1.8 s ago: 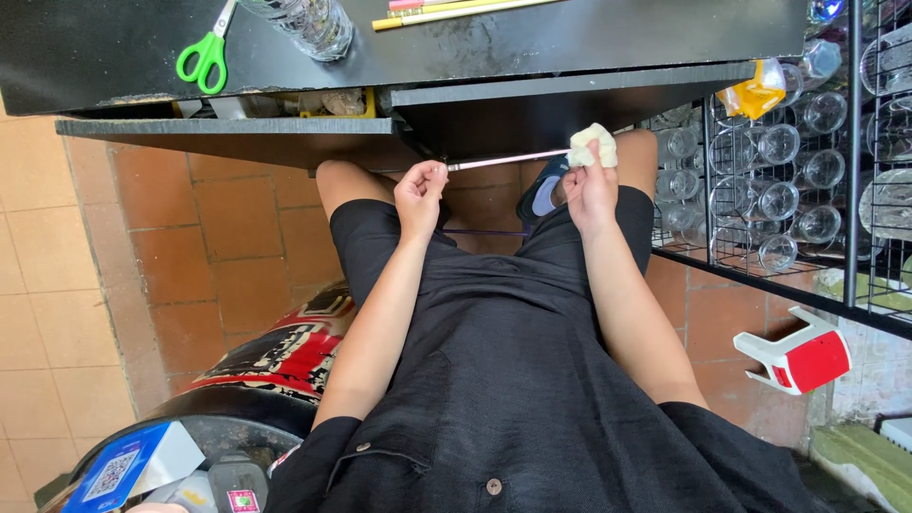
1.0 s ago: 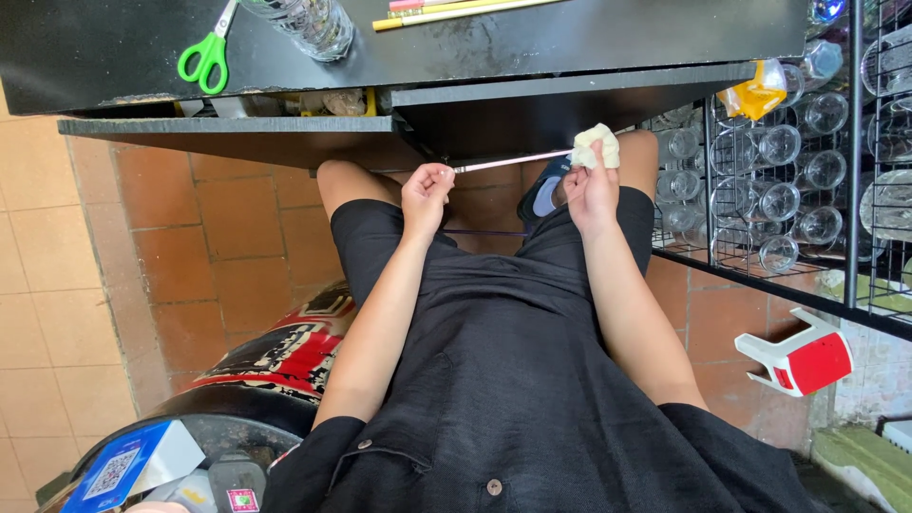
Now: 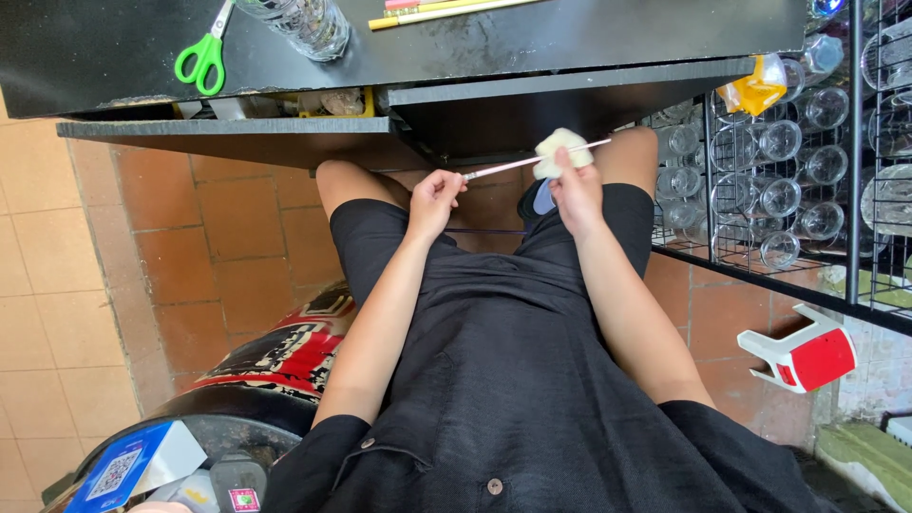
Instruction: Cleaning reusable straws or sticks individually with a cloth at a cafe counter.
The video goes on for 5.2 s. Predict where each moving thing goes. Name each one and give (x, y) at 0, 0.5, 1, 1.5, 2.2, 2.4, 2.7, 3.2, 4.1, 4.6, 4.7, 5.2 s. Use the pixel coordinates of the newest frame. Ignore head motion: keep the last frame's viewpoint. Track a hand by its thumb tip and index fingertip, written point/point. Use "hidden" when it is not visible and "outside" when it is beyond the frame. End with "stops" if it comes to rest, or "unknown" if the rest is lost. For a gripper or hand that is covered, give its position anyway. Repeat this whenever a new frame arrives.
thin pink paintbrush with metal ferrule: (527, 161) (534, 162) (533, 157) (522, 154) (524, 155) (532, 166) (532, 166) (529, 157) (533, 160) (535, 162) (538, 158) (554, 154)
crumpled off-white cloth: (563, 152) (603, 147) (595, 138) (610, 138) (540, 146) (529, 162) (523, 161) (575, 138) (551, 153) (607, 139) (579, 141) (513, 178)
left hand: (455, 174)/(462, 180) (456, 174)/(462, 179) (456, 174)/(462, 179) (440, 166)/(449, 173) (450, 171)/(458, 175) (455, 173)/(462, 178) (457, 175)/(464, 180) (457, 174)/(463, 177) (463, 179)/(467, 181) (461, 181)/(465, 181) (464, 182)/(468, 183) (480, 193)/(483, 189)
right hand: (569, 146)/(560, 143) (609, 139)/(599, 134) (589, 145)/(592, 131) (604, 145)/(602, 136) (548, 160)/(539, 148) (532, 171)/(525, 159) (527, 174)/(521, 168) (576, 145)/(566, 147) (560, 155)/(552, 157) (607, 143)/(598, 144) (578, 151)/(571, 148) (515, 177)/(504, 171)

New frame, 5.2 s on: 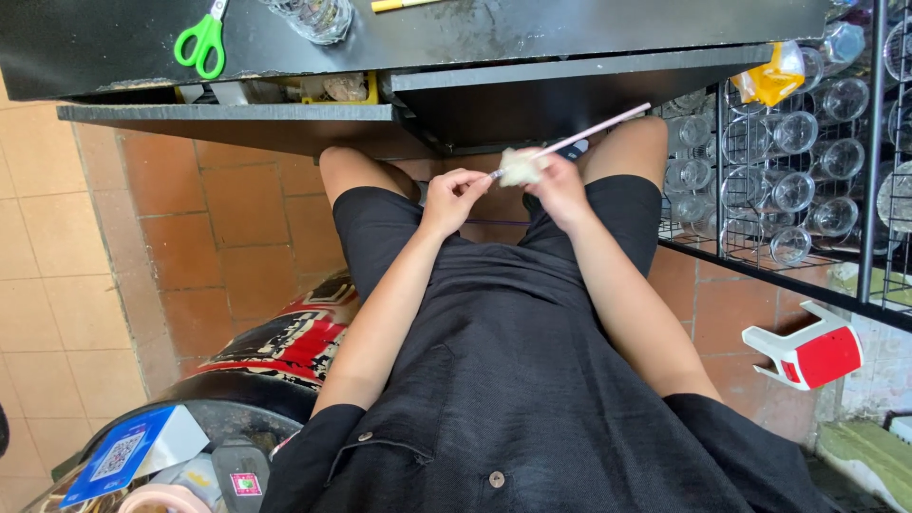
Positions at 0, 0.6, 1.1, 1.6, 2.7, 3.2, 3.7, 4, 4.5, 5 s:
thin pink paintbrush with metal ferrule: (563, 144) (560, 161) (554, 147) (553, 147) (534, 152) (547, 147) stops
crumpled off-white cloth: (520, 168) (498, 181) (549, 154) (583, 130) (594, 132) (551, 144) (530, 162) (550, 144) (557, 143) (566, 146)
left hand: (486, 183)/(489, 178) (486, 184)/(488, 181) (486, 185)/(489, 182) (482, 179)/(484, 177) (460, 162)/(462, 188) (479, 177)/(480, 166) (478, 172)/(480, 195) (480, 177)/(483, 184) (475, 174)/(478, 169) (486, 184)/(488, 180)
right hand: (522, 167)/(511, 160) (514, 179)/(503, 170) (550, 156)/(543, 146) (592, 135)/(583, 131) (603, 136)/(593, 130) (562, 147)/(554, 143) (537, 157)/(526, 152) (560, 152)/(552, 141) (567, 145)/(560, 135) (573, 138)/(563, 132)

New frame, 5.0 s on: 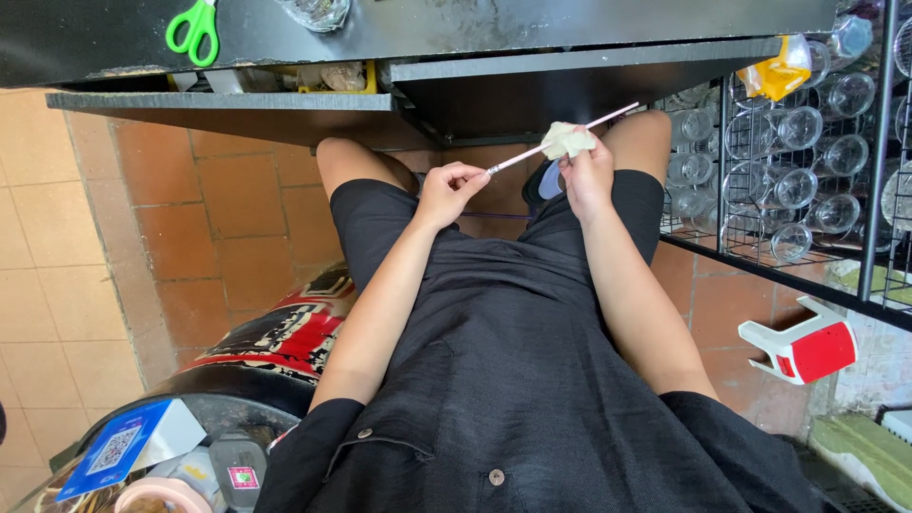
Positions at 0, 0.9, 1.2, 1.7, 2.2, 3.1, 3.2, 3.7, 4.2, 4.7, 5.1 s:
crumpled off-white cloth: (567, 140) (562, 135) (566, 129) (591, 130) (606, 127) (589, 136) (589, 138) (561, 150) (545, 161) (524, 178) (505, 194)
left hand: (486, 178)/(488, 174) (485, 179)/(486, 175) (486, 180)/(487, 176) (486, 181)/(487, 175) (486, 181)/(486, 176) (484, 181)/(484, 176) (485, 181)/(486, 177) (485, 180)/(486, 177) (486, 183)/(487, 179) (491, 192)/(492, 187) (495, 195)/(497, 194)
right hand: (575, 131)/(564, 125) (564, 136)/(562, 123) (574, 131)/(564, 128) (597, 130)/(596, 112) (615, 130)/(615, 107) (598, 129)/(599, 109) (595, 131)/(593, 112) (569, 137)/(567, 122) (550, 146)/(547, 134) (523, 168)/(519, 157) (504, 185)/(496, 173)

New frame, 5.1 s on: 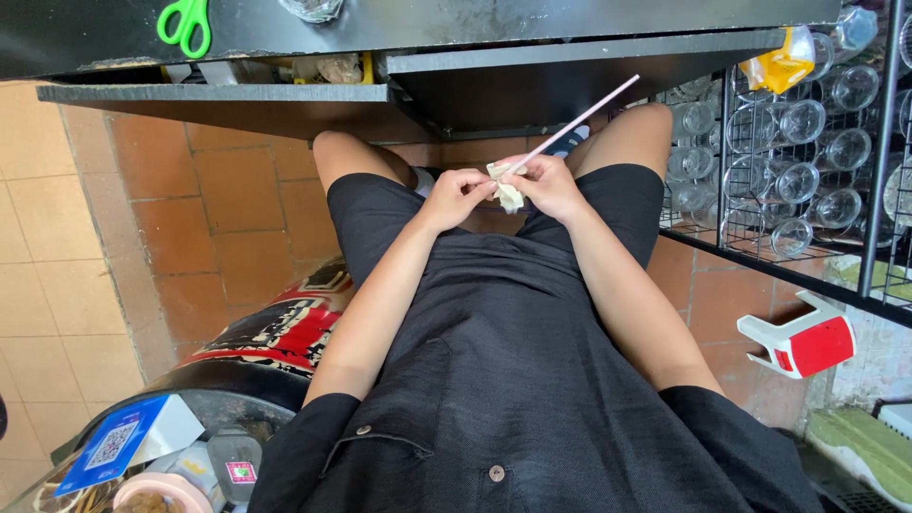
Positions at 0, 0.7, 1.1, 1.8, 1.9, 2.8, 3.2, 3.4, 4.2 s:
crumpled off-white cloth: (506, 187) (507, 174) (613, 111) (572, 128) (529, 158) (508, 169) (628, 100) (622, 106) (578, 118)
left hand: (496, 187)/(498, 187) (492, 184)/(497, 184) (492, 177)/(493, 172) (486, 172)/(486, 160) (490, 176)/(491, 165) (492, 179)/(495, 170) (485, 168)/(486, 162) stops
right hand: (505, 177)/(497, 165) (510, 174)/(500, 153) (607, 117)/(607, 96) (567, 128)/(563, 112) (527, 154)/(518, 140) (509, 173)/(501, 156) (609, 113)/(606, 95) (613, 112)/(612, 91) (579, 120)/(572, 106)

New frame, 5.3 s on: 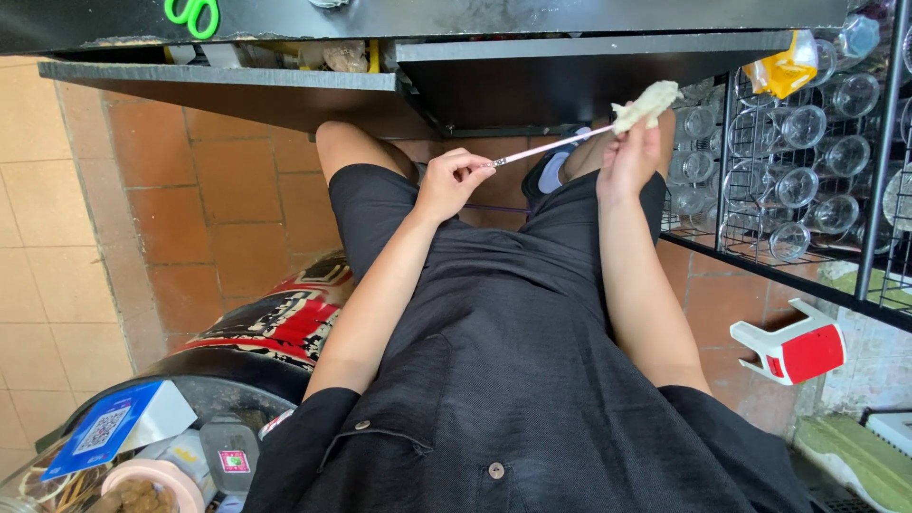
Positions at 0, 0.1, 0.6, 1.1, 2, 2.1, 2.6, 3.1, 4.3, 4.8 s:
crumpled off-white cloth: (644, 107) (637, 105) (624, 100) (611, 105) (610, 111) (582, 122) (646, 103) (625, 108) (593, 114) (640, 106)
left hand: (490, 171)/(491, 165) (490, 170)/(491, 165) (491, 172)/(492, 165) (485, 166)/(486, 162) (488, 170)/(489, 164) (489, 169)/(489, 164) (491, 174)/(491, 167) (491, 173)/(492, 166) (480, 156)/(485, 172) (478, 155)/(482, 172)
right hand: (634, 114)/(629, 103) (626, 114)/(623, 102) (610, 117)/(603, 109) (605, 118)/(604, 102) (604, 117)/(605, 99) (582, 120)/(582, 102) (639, 114)/(637, 102) (617, 114)/(617, 101) (595, 118)/(590, 102) (637, 115)/(634, 100)

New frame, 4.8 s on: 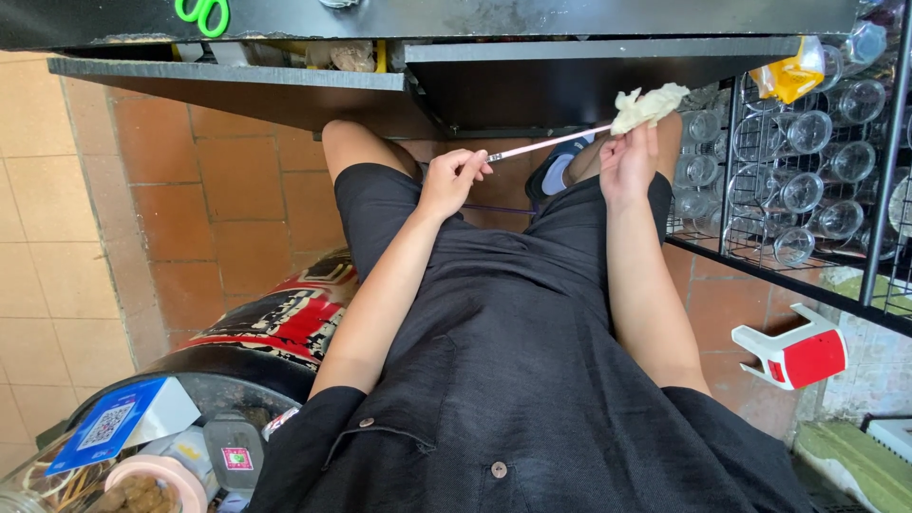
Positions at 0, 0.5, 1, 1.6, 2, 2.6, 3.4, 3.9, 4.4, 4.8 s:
thin pink paintbrush with metal ferrule: (564, 138) (570, 131) (571, 130) (551, 135) (548, 137) (571, 117) (560, 134) (549, 118) (490, 143) (497, 67)
crumpled off-white cloth: (646, 108) (538, 146) (546, 144) (627, 115) (624, 114) (506, 160) (607, 119) (508, 177) (494, 192) (508, 173)
left hand: (483, 155)/(487, 172) (493, 162)/(497, 173) (494, 168)/(497, 166) (473, 146)/(482, 142) (473, 147)/(481, 142) (489, 162)/(491, 154) (484, 161)/(489, 154) (490, 162)/(497, 150) (499, 164)/(503, 156) (500, 88)/(509, 79)
right hand: (643, 116)/(640, 102) (540, 141)/(532, 127) (549, 144)/(539, 129) (619, 120)/(622, 103) (615, 120)/(618, 102) (518, 148)/(510, 135) (604, 121)/(606, 101) (512, 168)/(503, 154) (501, 179)/(497, 175) (518, 161)/(507, 151)

